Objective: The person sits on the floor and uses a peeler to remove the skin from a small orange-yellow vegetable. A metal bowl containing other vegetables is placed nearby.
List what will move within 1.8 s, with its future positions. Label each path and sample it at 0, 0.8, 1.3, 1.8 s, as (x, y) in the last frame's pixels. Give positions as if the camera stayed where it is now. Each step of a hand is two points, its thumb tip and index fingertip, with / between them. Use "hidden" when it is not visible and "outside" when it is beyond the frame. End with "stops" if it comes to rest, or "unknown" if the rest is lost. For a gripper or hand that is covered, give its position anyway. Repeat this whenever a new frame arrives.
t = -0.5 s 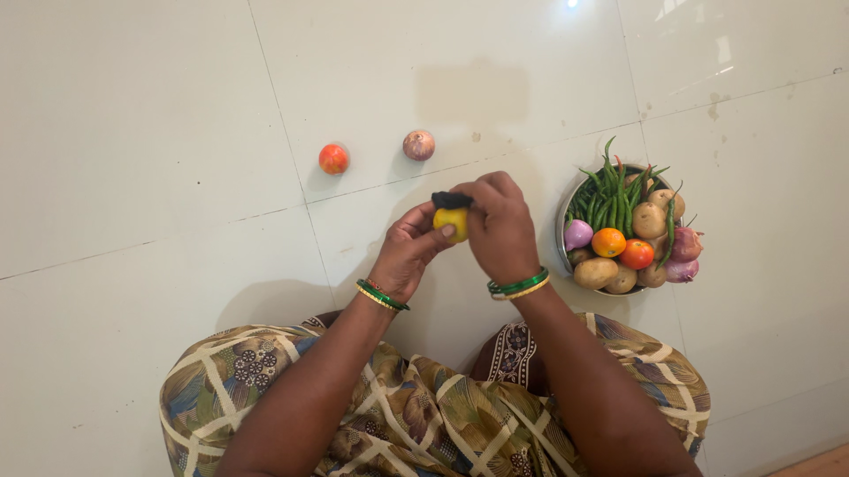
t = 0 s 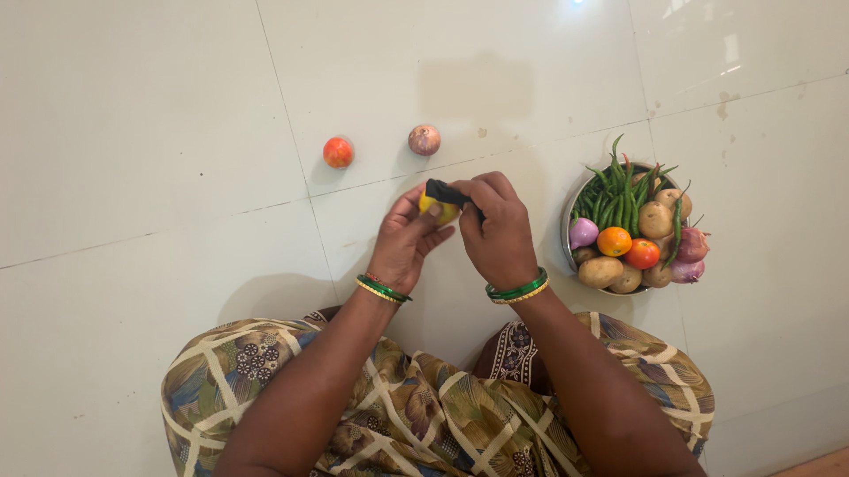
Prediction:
yellow-orange tomato: (439, 207) (395, 178) (351, 182) (355, 179)
small black cloth: (448, 193) (451, 204) (465, 201) (459, 202)
left hand: (435, 207)/(435, 185) (395, 176)/(382, 160) (369, 184)/(328, 159) (377, 189)/(336, 150)

